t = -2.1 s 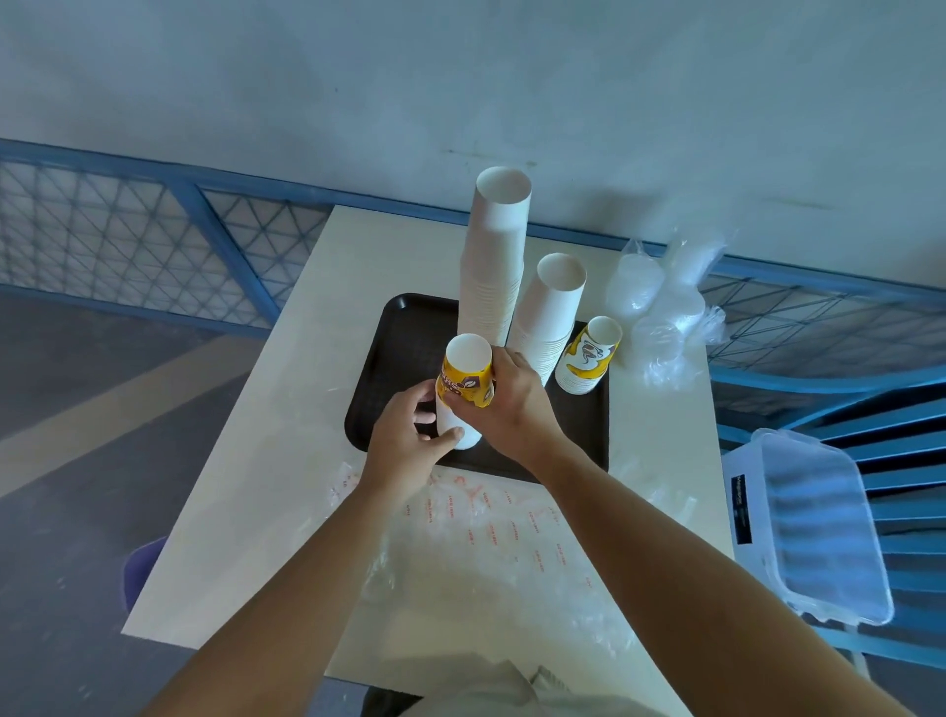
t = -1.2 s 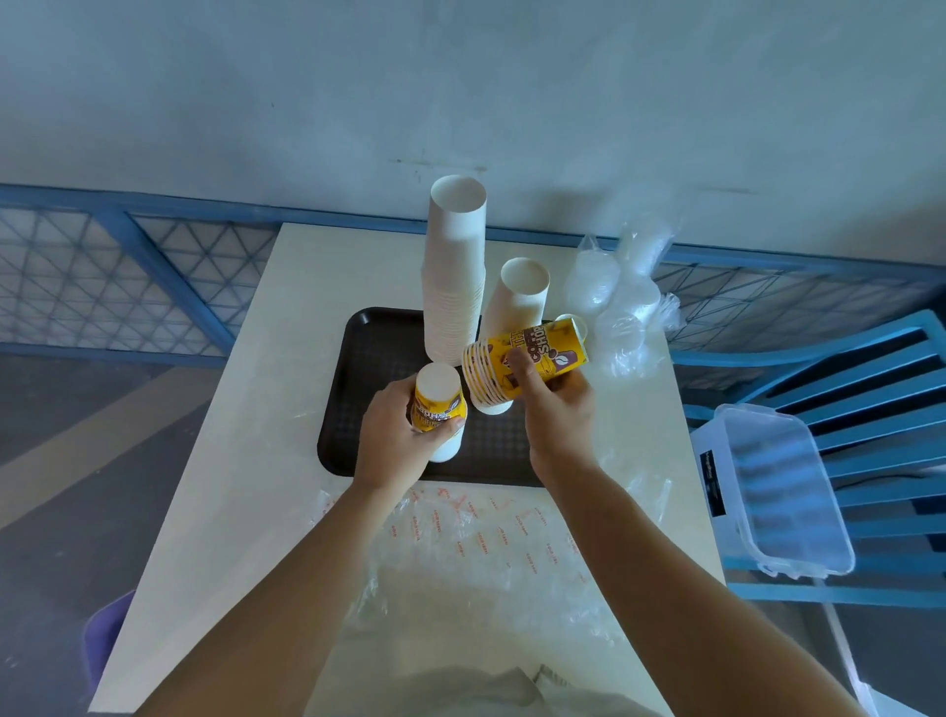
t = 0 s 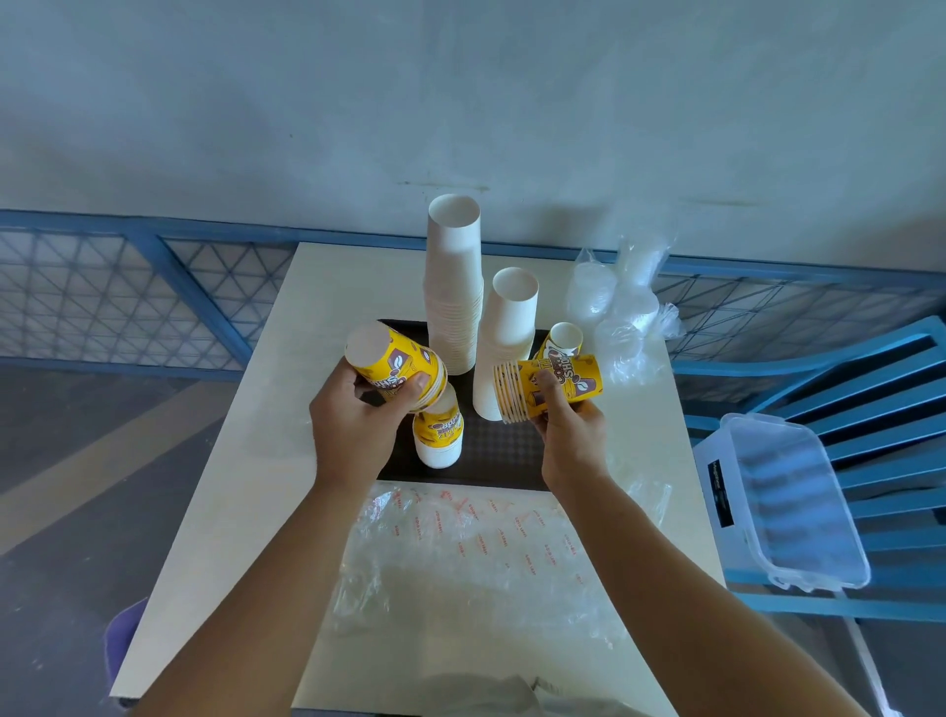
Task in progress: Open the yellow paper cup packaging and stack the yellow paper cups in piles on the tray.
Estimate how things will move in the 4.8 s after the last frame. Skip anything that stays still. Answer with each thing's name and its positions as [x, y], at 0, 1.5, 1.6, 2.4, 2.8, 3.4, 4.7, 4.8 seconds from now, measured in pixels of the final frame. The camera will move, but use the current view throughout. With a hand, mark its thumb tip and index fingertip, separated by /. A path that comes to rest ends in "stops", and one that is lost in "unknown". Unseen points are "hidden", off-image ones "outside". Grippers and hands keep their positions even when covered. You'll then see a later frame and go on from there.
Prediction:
stack of yellow paper cups: [548, 386] [718, 299] [710, 297] [601, 300] [564, 332] stops
stack of yellow paper cups: [396, 367] [591, 316] [582, 320] [598, 357] hidden hidden hidden hidden
left hand: [423, 377]/[394, 354] [613, 320]/[578, 322] [604, 324]/[567, 325] [602, 372]/[549, 358] [590, 392]/[545, 378] [512, 438]/[476, 427] [431, 458]/[424, 422] [436, 461]/[424, 423]
right hand: [540, 374]/[543, 376] [710, 292]/[707, 297] [703, 288]/[698, 293] [591, 307]/[604, 302] [558, 356]/[571, 328] [602, 379]/[596, 357] [424, 425]/[447, 386] [426, 420]/[451, 383]

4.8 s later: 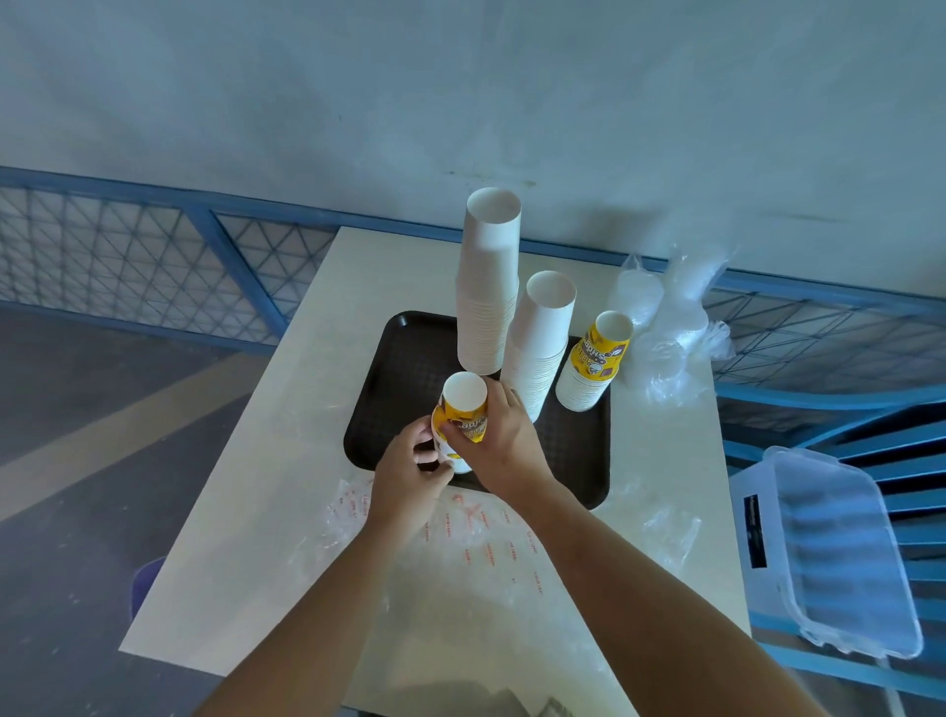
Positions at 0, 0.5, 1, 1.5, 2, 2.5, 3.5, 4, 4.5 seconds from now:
stack of yellow paper cups: [461, 408] [512, 397] [555, 413] [560, 409] [564, 414] [592, 421] [757, 400] [758, 349] [662, 288]
stack of yellow paper cups: hidden [456, 428] [459, 424] [445, 403] [428, 387] [491, 378] [637, 319] [630, 337] [639, 354]
left hand: [450, 465]/[442, 423] [475, 459]/[445, 411] [477, 449]/[448, 412] [468, 425]/[436, 395] [448, 403]/[416, 383] [514, 402]/[492, 372] [661, 339]/[614, 321] [667, 363]/[600, 327] [653, 385]/[581, 346]
right hand: [443, 423]/[473, 386] [505, 394]/[523, 380] [548, 396]/[551, 399] [555, 395]/[559, 392] [560, 401]/[566, 397] [590, 411]/[591, 406] [762, 391]/[752, 396] [766, 339]/[746, 348] [655, 300]/[669, 275]

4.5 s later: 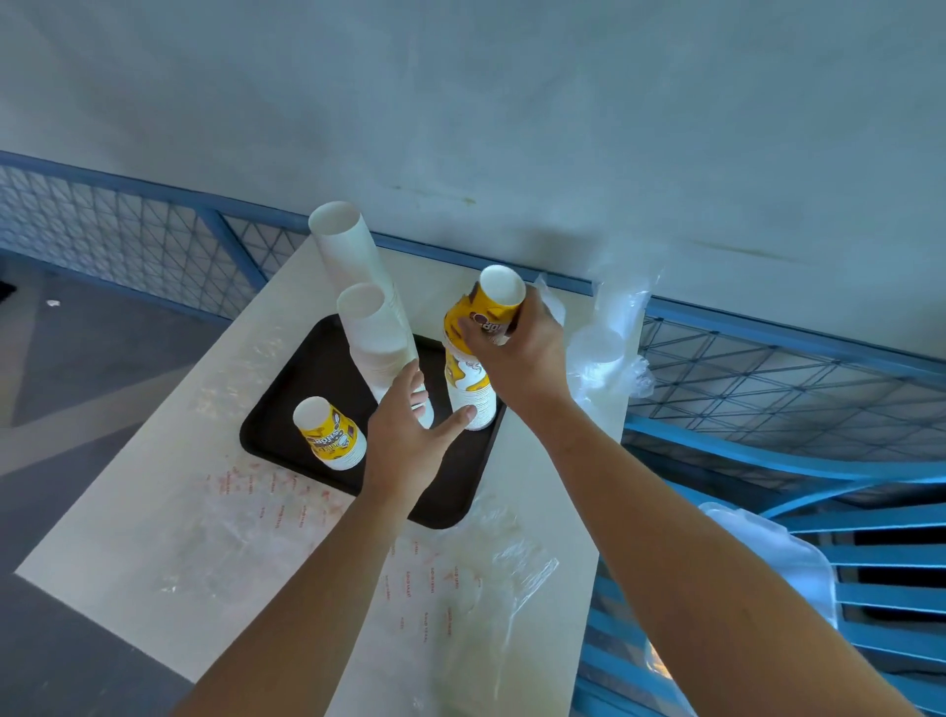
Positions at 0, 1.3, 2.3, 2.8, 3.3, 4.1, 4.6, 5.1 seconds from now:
stack of yellow paper cups: [485, 310] [473, 355] stops
stack of yellow paper cups: [328, 432] [328, 432] [324, 424] [316, 417] [317, 404] [418, 433] [436, 437] [519, 430]
stack of yellow paper cups: hidden hidden hidden [309, 456] [318, 443] [300, 399] [300, 392] [412, 306]
left hand: [470, 408]/[415, 361] [312, 451]/[281, 410] [296, 468]/[291, 407] [325, 464]/[320, 409] [335, 460]/[328, 422] [317, 419]/[302, 384] [325, 415]/[304, 375] [440, 337]/[399, 305]
right hand: [462, 321]/[497, 298] [430, 450]/[429, 421] [298, 434]/[335, 403] [293, 420]/[334, 392] [294, 406]/[340, 376] [416, 419]/[430, 434] [433, 417]/[444, 437] [525, 414]/[521, 428]

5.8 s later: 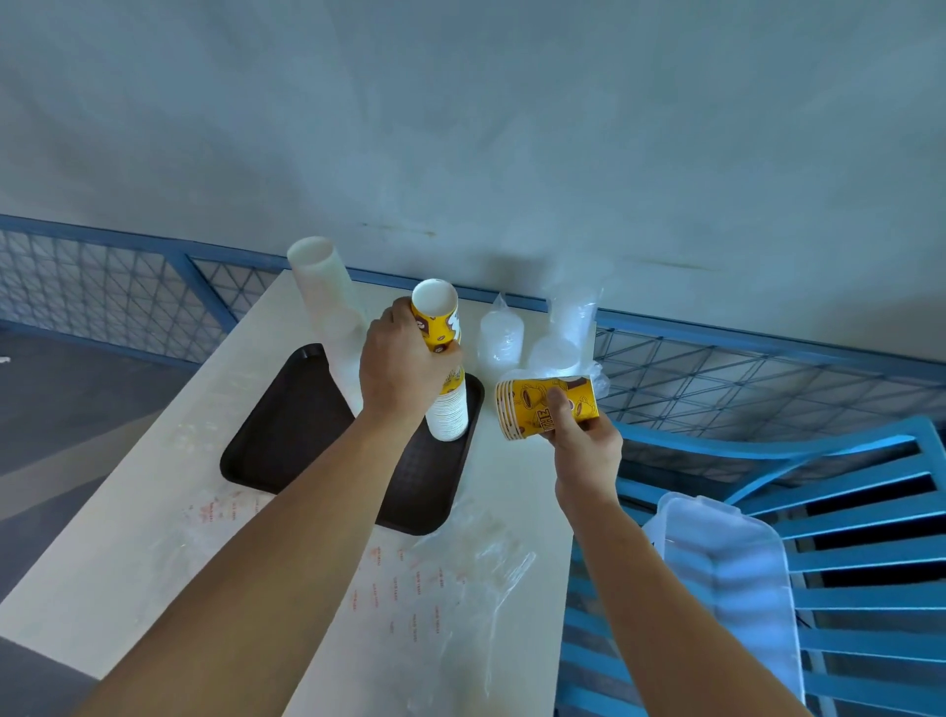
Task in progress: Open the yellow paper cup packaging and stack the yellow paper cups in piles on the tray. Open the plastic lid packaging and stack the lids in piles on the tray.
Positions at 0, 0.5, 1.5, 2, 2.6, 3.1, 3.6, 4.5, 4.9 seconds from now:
stack of yellow paper cups: [547, 407] [549, 394] [444, 291] [428, 326] stops
stack of yellow paper cups: [438, 318] [437, 344] [432, 356] hidden hidden hidden hidden hidden hidden
bagged stack of plastic lids: [572, 316] [572, 316] [572, 316] [572, 316] [572, 316] [572, 316] [572, 316] [581, 316] [604, 322]
left hand: [454, 346]/[418, 321] [460, 368]/[416, 340] [407, 356]/[376, 324] [403, 372]/[371, 335] [423, 408]/[409, 376] [501, 415]/[490, 378] [573, 356]/[562, 322] [596, 317]/[582, 292] [623, 317]/[611, 291]
right hand: [550, 389]/[548, 409] [554, 381]/[554, 397] [425, 290]/[457, 285] [410, 337]/[442, 317] [464, 362]/[478, 324] [569, 406]/[557, 382] [615, 350]/[645, 311] [608, 348]/[597, 344] [619, 342]/[611, 342]

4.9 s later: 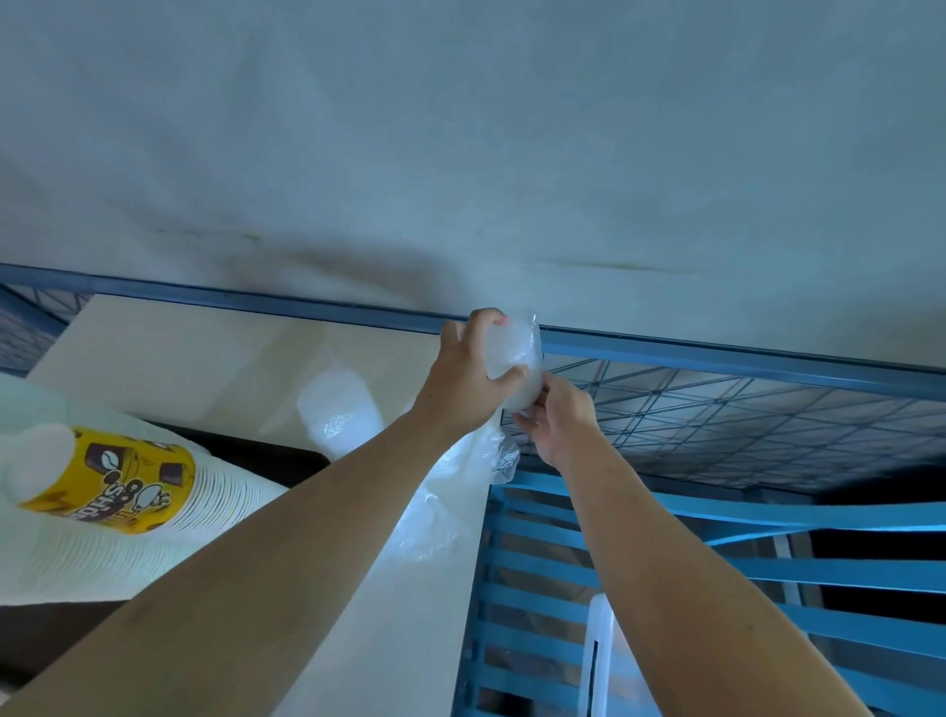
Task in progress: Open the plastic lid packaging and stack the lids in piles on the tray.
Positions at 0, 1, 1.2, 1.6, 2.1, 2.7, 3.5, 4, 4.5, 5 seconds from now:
bagged stack of plastic lids: [510, 359] outside outside outside outside outside outside outside outside outside
left hand: [522, 368]/[504, 325] outside outside outside outside outside outside outside outside outside
right hand: [534, 388]/[523, 387] outside outside outside outside outside outside/[4, 631] outside [4, 649]/[2, 654] [20, 636]/[18, 627]

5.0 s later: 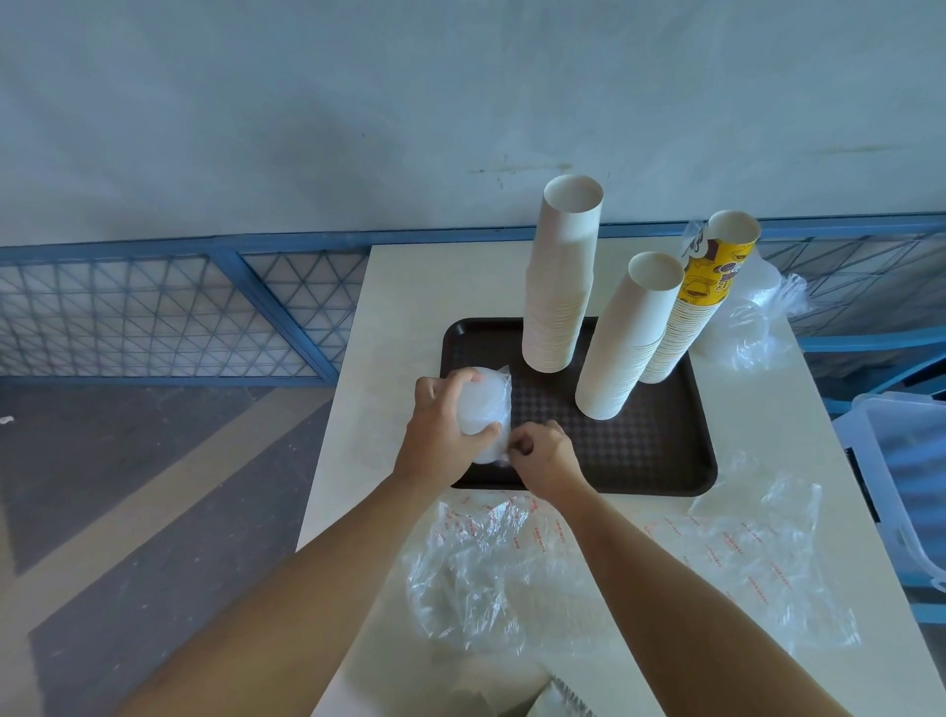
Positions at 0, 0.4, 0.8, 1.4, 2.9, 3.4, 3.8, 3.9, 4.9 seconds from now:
left hand: [494, 427]/[478, 379] [509, 448]/[493, 397] [468, 411]/[457, 395] [487, 416]/[463, 383] [464, 400]/[462, 399] [461, 395]/[455, 385] [464, 413]/[464, 388] [489, 442]/[472, 392] [497, 472]/[478, 405]
right hand: [518, 450]/[510, 447] [502, 411]/[501, 409] [503, 404]/[508, 396] [491, 459]/[499, 415] [509, 405]/[510, 407] [514, 407]/[516, 402] [515, 407]/[506, 392] [505, 439]/[503, 392] [491, 474]/[506, 406]

